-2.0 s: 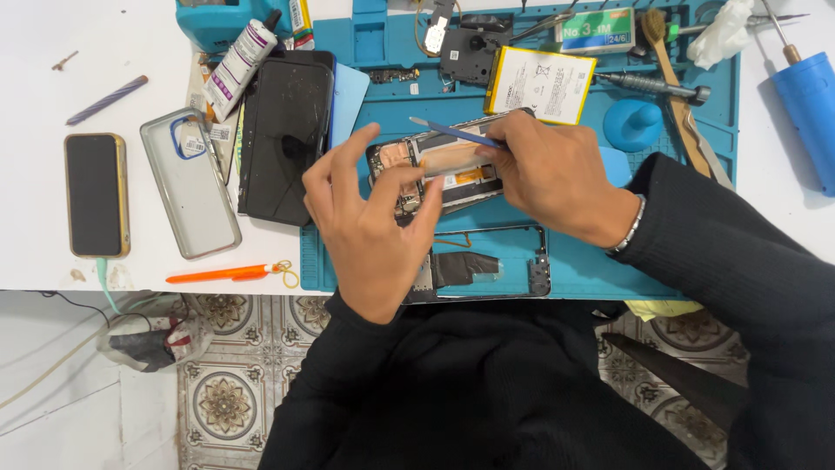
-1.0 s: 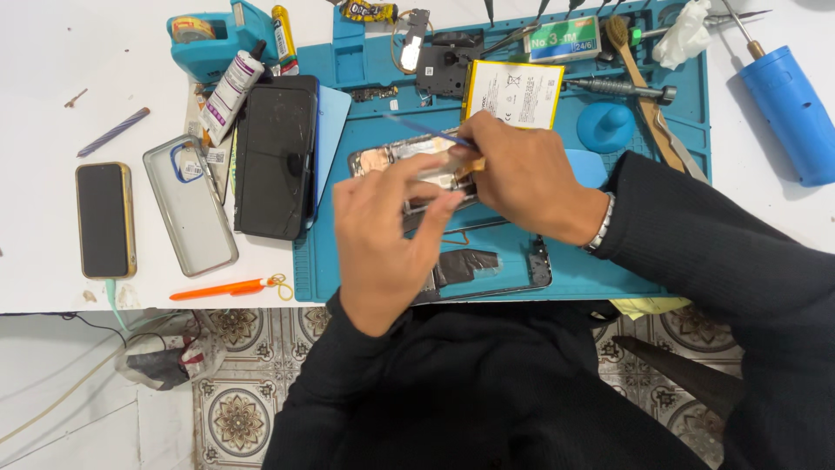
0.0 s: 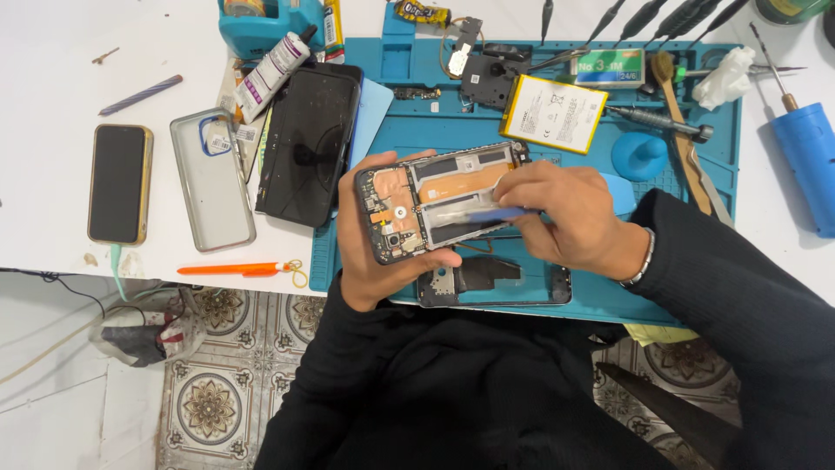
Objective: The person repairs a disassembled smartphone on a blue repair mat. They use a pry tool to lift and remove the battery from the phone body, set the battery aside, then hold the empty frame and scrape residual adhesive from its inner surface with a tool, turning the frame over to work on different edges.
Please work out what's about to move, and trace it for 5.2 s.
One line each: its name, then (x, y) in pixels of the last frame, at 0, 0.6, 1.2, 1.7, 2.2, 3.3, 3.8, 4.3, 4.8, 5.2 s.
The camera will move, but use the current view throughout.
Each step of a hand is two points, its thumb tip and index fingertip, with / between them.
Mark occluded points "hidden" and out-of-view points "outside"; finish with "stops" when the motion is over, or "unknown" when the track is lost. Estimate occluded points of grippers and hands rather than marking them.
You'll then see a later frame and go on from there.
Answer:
opened phone body with circuit board: (444, 200) (451, 204) (452, 213) (457, 213) (450, 217) (399, 211) (407, 214) (411, 212) (446, 217) (443, 239)
blue pry tool: (496, 215) (507, 235) (490, 289) (483, 304) (484, 326) (501, 276) (498, 284) (497, 302) (495, 294) (507, 300)
left hand: (457, 268)/(392, 161) (464, 283)/(398, 172) (464, 291)/(394, 185) (474, 286)/(406, 194) (470, 288)/(393, 203) (426, 287)/(338, 182) (399, 291)/(349, 170) (392, 286)/(351, 158) (467, 296)/(402, 183) (453, 258)/(392, 190)
right hand: (503, 201)/(510, 195) (506, 229)/(513, 203) (476, 248)/(494, 235) (491, 257)/(475, 247) (492, 260)/(471, 255) (478, 254)/(485, 201) (492, 234)/(455, 220) (483, 257)/(457, 235) (480, 274)/(450, 224) (505, 240)/(475, 217)

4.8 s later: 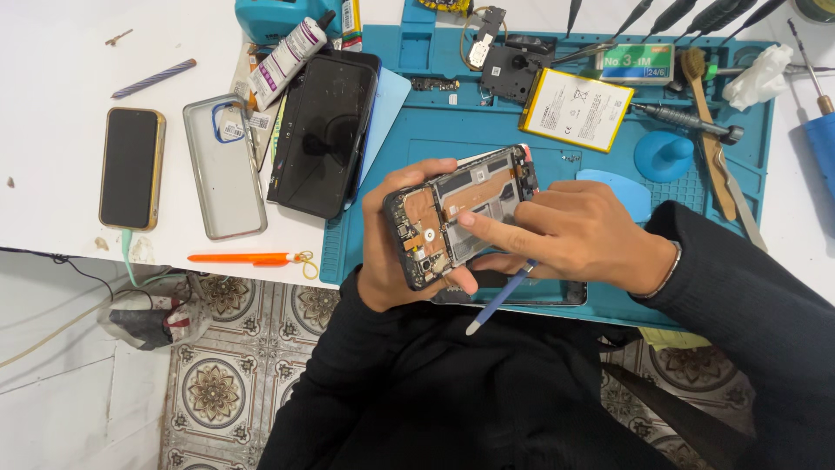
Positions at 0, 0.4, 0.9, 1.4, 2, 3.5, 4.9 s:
opened phone body with circuit board: (459, 213) (455, 236) (462, 239) (494, 230) (481, 233) (519, 248) (530, 259)
blue pry tool: (505, 292) (518, 299) (489, 401) hidden hidden (628, 215) hidden
left hand: (477, 293)/(416, 176) (465, 255)/(405, 184) (423, 240)/(408, 219) (456, 225)/(449, 190) (441, 229)/(432, 202) (477, 278)/(473, 262) (479, 288)/(479, 289)
right hand: (490, 271)/(462, 220) (517, 238)/(488, 214) (525, 401)/(546, 367) (338, 419)/(322, 421) (338, 403)/(335, 402) (598, 214)/(591, 229) (588, 213)/(591, 216)

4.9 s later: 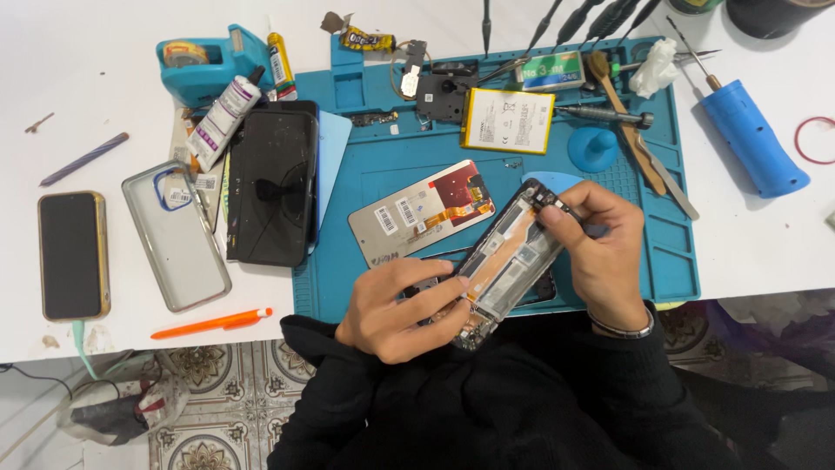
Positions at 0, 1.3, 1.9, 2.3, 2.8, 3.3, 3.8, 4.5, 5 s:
opened phone body with circuit board: (502, 264) (509, 276) (482, 295) (465, 310) (464, 291) (460, 292) (466, 276) (459, 242) (419, 231)
blue pry tool: hidden (630, 217) (657, 242) (556, 351) (556, 337) (543, 346) (563, 324) (550, 330) (521, 302)
left hand: (460, 302)/(461, 304) (468, 313)/(464, 310) (443, 329)/(432, 303) (409, 328)/(402, 298) (430, 283)/(400, 276) (420, 275)/(400, 273) (425, 267)/(405, 260) (417, 285)/(407, 206) (423, 266)/(411, 225)
right hand: (546, 209)/(549, 212) (552, 220)/(562, 237) (593, 225)/(554, 234) (514, 286)/(543, 249) (517, 285)/(541, 252) (518, 281)/(536, 259) (520, 263)/(542, 240) (536, 251)/(548, 253) (515, 252)/(512, 241)

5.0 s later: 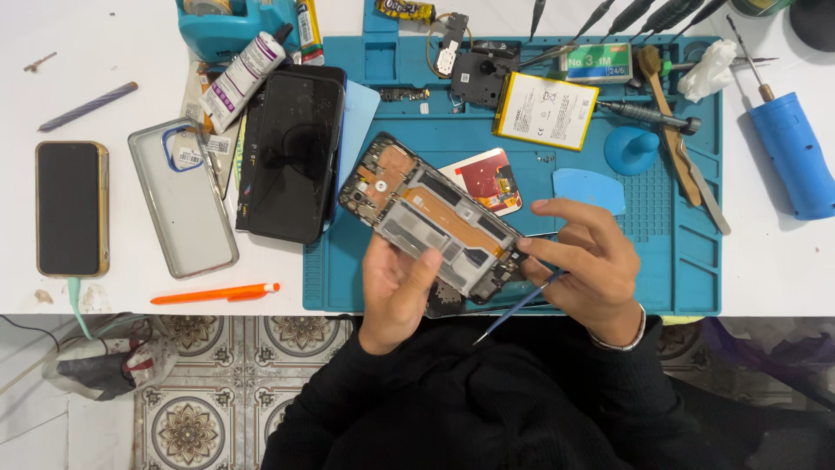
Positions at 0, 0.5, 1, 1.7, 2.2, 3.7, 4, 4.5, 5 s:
opened phone body with circuit board: (432, 217) (424, 213) (417, 202) (415, 205) (412, 205) (428, 207) (410, 205) (402, 208) (402, 208)
blue pry tool: (528, 299) (534, 287) (534, 239) (514, 226) (503, 236) (508, 231) (513, 229) (503, 244) (540, 251)
left hand: (432, 253)/(423, 210) (429, 252)/(414, 207) (441, 249)/(421, 204) (438, 250)/(421, 210) (436, 251)/(417, 211) (444, 259)/(433, 216) (436, 254)/(415, 214) (443, 254)/(412, 211) (435, 252)/(401, 210)
right hand: (527, 248)/(527, 237) (507, 284)/(540, 215) (531, 242)/(548, 216) (517, 229)/(525, 220) (511, 244)/(519, 232) (514, 236)/(533, 233) (521, 232)/(541, 229) (510, 250)/(534, 249) (558, 248)/(572, 237)

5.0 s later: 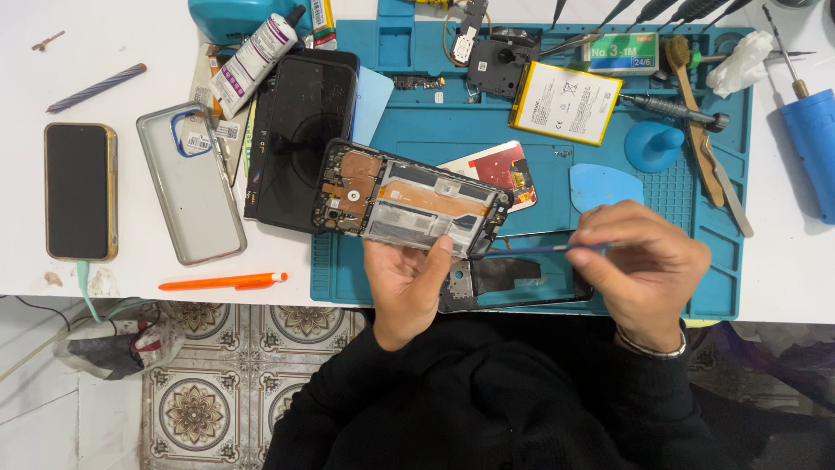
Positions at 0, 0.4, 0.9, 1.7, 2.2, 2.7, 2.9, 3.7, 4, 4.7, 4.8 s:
opened phone body with circuit board: (411, 200) (438, 204) (440, 205) (436, 200) (439, 201) (435, 198) (436, 198) (382, 203) (380, 196) (437, 192) (437, 191)
blue pry tool: (551, 248) (570, 225) (563, 237) (637, 102) (615, 101) (630, 112) (624, 109) (598, 98) (605, 110) (500, 269) (498, 270)
white battery with yellow edges: (566, 103) (566, 103) (566, 103) (566, 103) (572, 100) (583, 106) (554, 155) (577, 92) (581, 95) stops
left hand: (443, 245)/(410, 202) (465, 259)/(431, 198) (464, 261)/(433, 200) (461, 245)/(435, 195) (460, 245)/(436, 198) (454, 246)/(433, 197) (456, 245)/(435, 196) (343, 247)/(359, 179) (364, 236)/(381, 187) (432, 238)/(450, 212) (433, 234)/(450, 210)
right hand: (570, 246)/(585, 234) (599, 216)/(603, 217) (588, 226)/(592, 228) (600, 139)/(621, 75) (566, 139)/(596, 57) (556, 146)/(610, 80) (536, 195)/(581, 120) (559, 133)/(613, 75) (551, 135)/(596, 67) (489, 247)/(482, 231) (497, 242)/(485, 230)

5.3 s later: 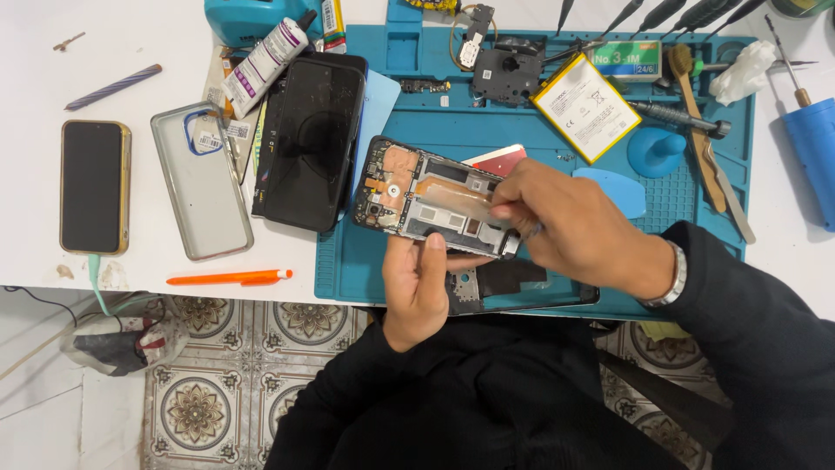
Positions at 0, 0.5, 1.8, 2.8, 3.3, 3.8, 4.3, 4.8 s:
opened phone body with circuit board: (442, 198) (401, 209) (398, 208) (413, 217) (437, 212) (425, 211) (403, 219) (418, 214)
blue pry tool: (535, 231) (554, 195) (605, 113) (568, 131) (555, 138) (529, 103) (639, 144) (510, 197)
display panel with orange flex cable: (496, 162) (496, 162) (518, 105) (523, 124) (501, 171) (505, 112) (512, 120) (509, 119)
left hand: (437, 238)/(433, 194) (401, 235)/(383, 199) (405, 223)/(387, 157) (406, 252)/(407, 143) (433, 248)/(424, 147) (420, 238)/(411, 147) (444, 261)/(358, 160) (431, 235)/(382, 168)
right hand: (516, 220)/(504, 202) (505, 193)/(511, 178) (580, 117)/(558, 120) (538, 174)/(532, 130) (521, 170)/(526, 149) (535, 94)/(522, 71) (597, 113)/(546, 121) (492, 203)/(469, 175)

